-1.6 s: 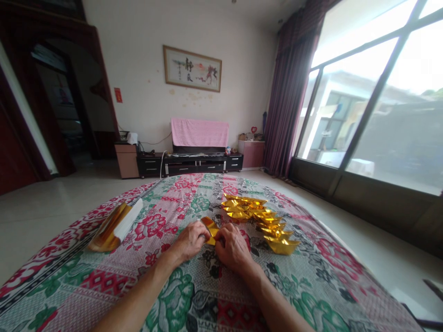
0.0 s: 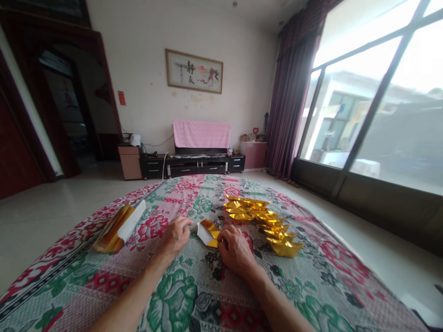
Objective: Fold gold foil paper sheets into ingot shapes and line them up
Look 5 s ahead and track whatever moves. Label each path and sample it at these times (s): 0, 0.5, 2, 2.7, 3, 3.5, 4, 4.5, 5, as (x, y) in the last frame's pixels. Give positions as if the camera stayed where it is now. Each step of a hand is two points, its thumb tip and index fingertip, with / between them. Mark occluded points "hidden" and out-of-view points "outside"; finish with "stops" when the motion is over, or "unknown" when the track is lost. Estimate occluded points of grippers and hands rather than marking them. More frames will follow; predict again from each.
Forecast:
left hand: (185, 227)/(193, 225) (197, 233)/(201, 234) (195, 244)/(201, 247) (195, 247)/(202, 247) (196, 247)/(202, 245) (198, 246)/(204, 245) (199, 241)/(205, 243) (194, 245)/(200, 238) (197, 241)/(203, 243)
right hand: (223, 243)/(219, 242) (225, 242)/(218, 243) (224, 252)/(217, 247) (225, 255)/(217, 245) (220, 250)/(215, 245) (219, 245)/(216, 246) (223, 249)/(218, 243) (225, 244)/(219, 246) (228, 247)/(219, 249)

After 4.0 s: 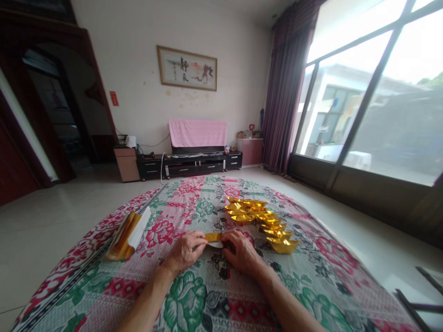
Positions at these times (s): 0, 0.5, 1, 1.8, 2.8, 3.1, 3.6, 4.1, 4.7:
right hand: (227, 250)/(222, 245) (229, 245)/(223, 248) (232, 248)/(223, 250) (211, 257)/(205, 256) (212, 257)/(206, 256) (213, 257)/(207, 256) (230, 238)/(223, 234) (232, 244)/(227, 246) (228, 242)/(224, 244)

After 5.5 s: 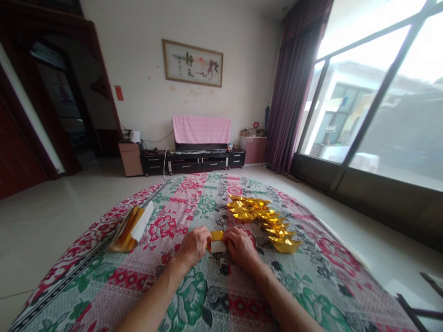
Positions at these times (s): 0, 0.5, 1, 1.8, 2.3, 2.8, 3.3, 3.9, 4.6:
left hand: (206, 238)/(210, 243) (206, 240)/(213, 239) (203, 241)/(208, 236) (207, 244)/(212, 247) (207, 242)/(212, 245) (206, 244)/(211, 246) (204, 244)/(208, 243) (208, 245)/(212, 250) (205, 239)/(213, 229)
right hand: (229, 241)/(223, 243) (228, 240)/(224, 243) (231, 242)/(226, 246) (234, 249)/(226, 248) (233, 248)/(224, 247) (230, 244)/(223, 246) (231, 245)/(222, 246) (232, 249)/(226, 250) (230, 237)/(227, 239)

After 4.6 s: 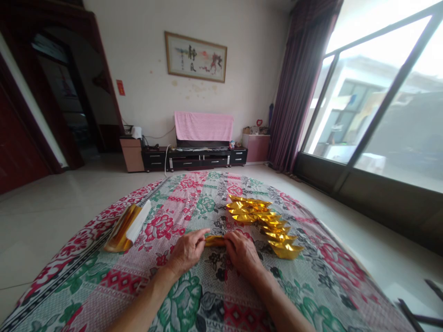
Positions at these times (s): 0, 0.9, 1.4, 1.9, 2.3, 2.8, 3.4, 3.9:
left hand: (202, 241)/(210, 230) (205, 247)/(210, 247) (205, 246)/(216, 240) (205, 241)/(213, 230) (206, 245)/(213, 242) (209, 243)/(213, 248) (206, 241)/(213, 237) (205, 240)/(212, 234)
right hand: (228, 240)/(225, 242) (226, 248)/(222, 250) (225, 246)/(222, 251) (225, 242)/(222, 243) (225, 247)/(221, 249) (221, 247)/(214, 247) (223, 241)/(220, 245) (223, 239)/(221, 239)

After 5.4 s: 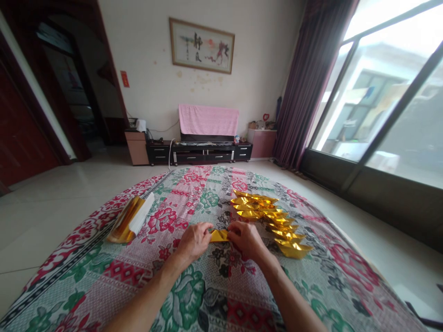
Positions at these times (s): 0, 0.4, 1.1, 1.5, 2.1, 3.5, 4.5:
left hand: (208, 233)/(214, 228) (208, 234)/(213, 228) (211, 234)/(215, 237) stops

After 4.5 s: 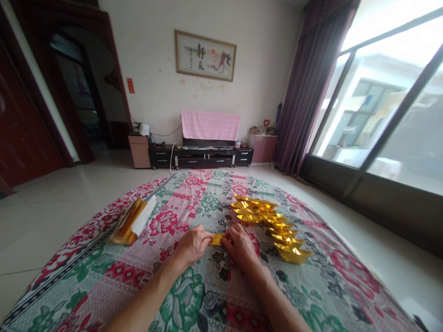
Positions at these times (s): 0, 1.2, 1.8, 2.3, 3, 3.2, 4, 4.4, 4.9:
left hand: (210, 237)/(215, 240) (203, 237)/(209, 234) (202, 239)/(201, 245) (201, 239)/(200, 245) (200, 239)/(200, 242) (205, 237)/(200, 242) (200, 241)/(199, 242) (204, 235)/(199, 241) (205, 240)/(199, 240)
right hand: (224, 238)/(225, 241) (216, 237)/(212, 239) stops

